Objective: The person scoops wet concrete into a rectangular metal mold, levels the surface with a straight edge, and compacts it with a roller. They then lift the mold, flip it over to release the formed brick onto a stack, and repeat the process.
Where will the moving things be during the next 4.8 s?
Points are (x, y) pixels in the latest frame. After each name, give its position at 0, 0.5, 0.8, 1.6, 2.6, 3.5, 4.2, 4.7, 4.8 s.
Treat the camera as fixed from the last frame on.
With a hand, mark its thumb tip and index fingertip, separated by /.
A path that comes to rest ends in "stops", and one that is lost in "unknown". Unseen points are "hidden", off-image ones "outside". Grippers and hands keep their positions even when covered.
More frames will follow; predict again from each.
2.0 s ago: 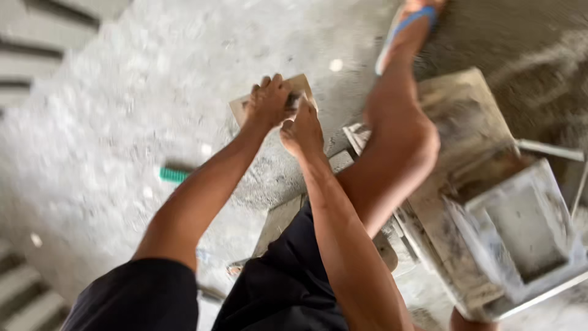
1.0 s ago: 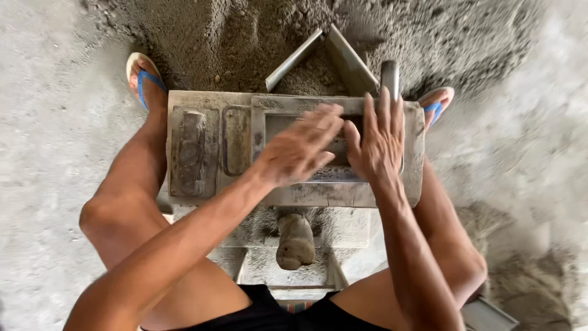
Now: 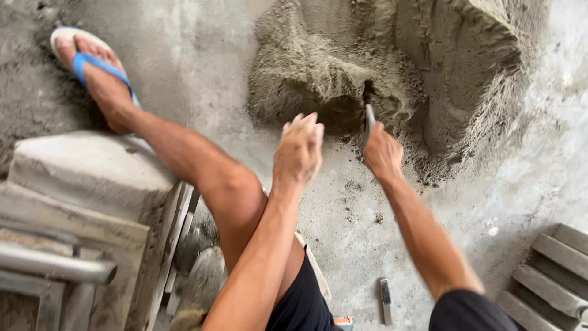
flat metal scraper: (370, 118) (326, 120) (335, 124) outside outside outside outside outside outside
left hand: (320, 131)/(317, 121) (294, 123)/(291, 116) (296, 116)/(293, 105) outside outside outside outside outside outside
right hand: (370, 143)/(376, 138) (323, 122)/(326, 122) (331, 130)/(337, 131) (32, 309)/(41, 304) outside outside outside outside outside

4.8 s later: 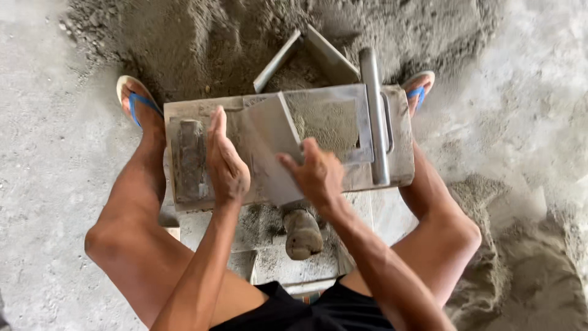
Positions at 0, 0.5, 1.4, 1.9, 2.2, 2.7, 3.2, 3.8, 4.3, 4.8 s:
flat metal scraper: (274, 149) (359, 134) (340, 123) (340, 135) (412, 137) (519, 261) (500, 266) stops
steel pipe roller: (374, 116) (374, 116) (374, 116) (374, 116) (374, 116) (374, 116) (374, 116) (374, 116) (401, 111) (419, 106)
press lid with block handle: (190, 161) (190, 161) (190, 161) (190, 161) (190, 161) (190, 161) (190, 161) (203, 157) (276, 132) (318, 132)
left hand: (224, 145)/(224, 113) (281, 130)/(277, 103) (260, 134)/(260, 105) (230, 162)/(230, 128) (390, 149)/(394, 139) (567, 262)/(572, 248) (478, 174)/(480, 161) (222, 145)/(193, 155) (304, 144)/(281, 115) (359, 150)/(341, 121)
right hand: (280, 162)/(301, 158) (380, 138)/(403, 145) (335, 134)/(359, 128) (356, 149)/(385, 130) (457, 161)/(483, 148) (577, 277)/outside (521, 188)/(510, 191) (311, 169)/(305, 153) (405, 143)/(401, 145) (410, 142)/(402, 141)

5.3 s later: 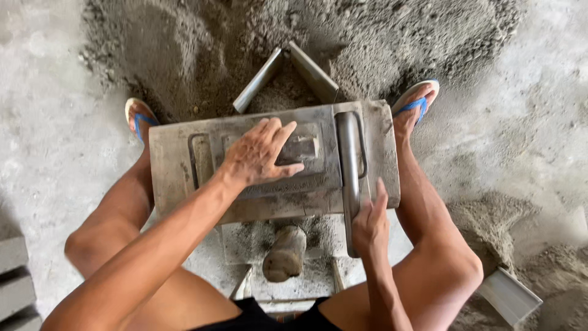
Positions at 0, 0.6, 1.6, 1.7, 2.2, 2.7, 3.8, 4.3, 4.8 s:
rectangular metal mold with handles: (276, 152) (276, 152) (276, 152) (276, 152) (276, 152) (276, 152) (276, 152) (275, 158) (280, 214)
steel pipe roller: (350, 182) (293, 172) (284, 161) (287, 157) (297, 190) (299, 160) (359, 190) (379, 139) (382, 148)
press lid with block handle: (280, 152) (267, 155) (264, 165) (264, 162) (265, 162) (267, 164) (272, 160) (272, 160) (278, 217)
left hand: (302, 173)/(292, 133) (260, 198)/(244, 139) (255, 201)/(240, 145) (255, 200)/(240, 143) (255, 194)/(245, 143) (255, 197)/(238, 145) (198, 130)/(191, 122) (198, 136)/(200, 148) (203, 211)/(210, 223)
right hand: (366, 203)/(379, 178) (271, 179)/(282, 185) (248, 159)/(263, 177) (265, 187)/(264, 167) (269, 176)/(276, 200) (268, 182)/(284, 189) (342, 178)/(339, 198) (371, 158)/(396, 118) (338, 160)/(334, 157)

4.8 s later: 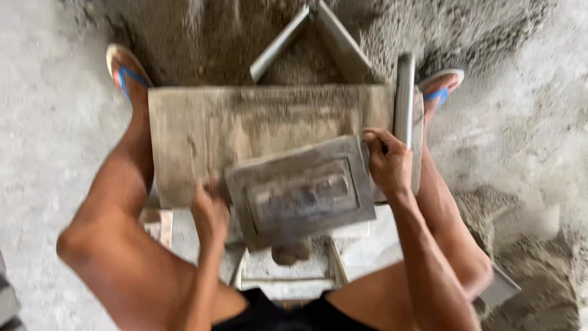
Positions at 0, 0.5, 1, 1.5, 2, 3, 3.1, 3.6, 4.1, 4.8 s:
rectangular metal mold with handles: (300, 191) (293, 108) (304, 261) (303, 215) (283, 216) (283, 216) (283, 216) (283, 216) (283, 216) hidden
press lid with block handle: (301, 197) (291, 108) (304, 268) (302, 269) (302, 269) (200, 180) (179, 157) (171, 141) (167, 138) (167, 138)
fresh concrete brick: hidden hidden hidden (305, 248) (305, 248) (305, 248) (305, 248) (305, 248) (305, 248) (284, 215)
left hand: (215, 183)/(220, 195) (231, 37)/(218, 52) (227, 229)/(227, 239) (245, 202)/(247, 211) (257, 234)/(254, 246) (213, 189)/(184, 178) (187, 156)/(157, 153) (173, 131)/(146, 135) (224, 222)/(249, 223) (187, 195)/(220, 227)
right hand: (370, 140)/(365, 137) (386, 111)/(375, 110) (395, 233)/(383, 230) (366, 201)/(354, 210) (388, 242)/(378, 228) (272, 207)/(259, 197) (239, 210)/(227, 193) (201, 75)/(187, 41) (389, 233)/(374, 220) (343, 195)/(332, 189)

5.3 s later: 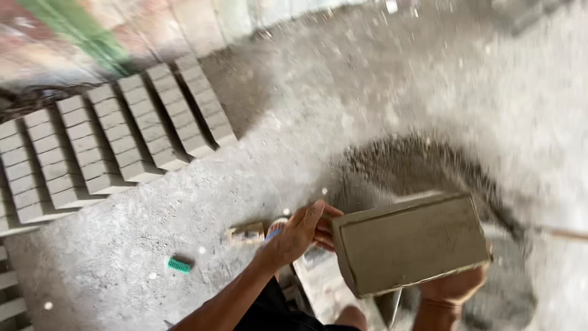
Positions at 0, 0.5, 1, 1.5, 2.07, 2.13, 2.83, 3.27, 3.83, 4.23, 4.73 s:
fresh concrete brick: (411, 244) (280, 89) outside (205, 1) (218, 50) (219, 52) (218, 55) (215, 52) (213, 52) (220, 59) (221, 56)
left hand: (322, 207)/(345, 223) (224, 105)/(240, 107) outside outside/(188, 1) (207, 53)/(209, 57) (208, 55)/(210, 58) (210, 64)/(210, 64) (209, 63)/(209, 64) (210, 65)/(209, 65) (209, 69)/(213, 75) (204, 55)/(210, 55)
right hand: (478, 248)/(469, 231) (305, 67)/(279, 83) outside (231, 6)/(231, 10) (229, 49)/(227, 51) (229, 49)/(227, 53) (225, 48)/(222, 55) (220, 44)/(216, 53) (215, 45)/(211, 53) (231, 59)/(228, 64) (228, 43)/(230, 46)

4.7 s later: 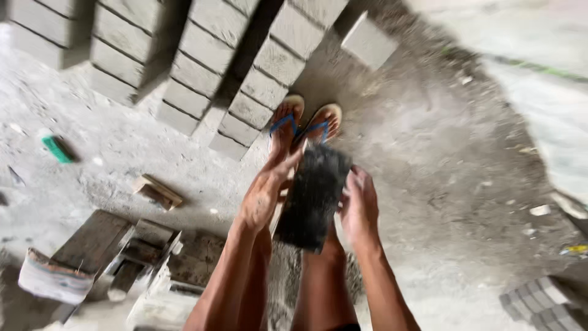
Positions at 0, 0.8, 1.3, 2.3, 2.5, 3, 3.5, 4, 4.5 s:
black rectangular base plate: (312, 197) outside outside (30, 236) outside outside outside outside outside
green scrub brush: (57, 148) (57, 148) (57, 148) (63, 197) (37, 224) (42, 224) (31, 207) (8, 234) (9, 224)
left hand: (285, 175)/(304, 156) outside outside (32, 246)/(43, 239) outside/(6, 264) outside/(2, 273) outside/(14, 271) outside/(2, 285) outside
right hand: (352, 183)/(354, 170) outside outside (27, 222)/(21, 222) outside outside outside outside outside

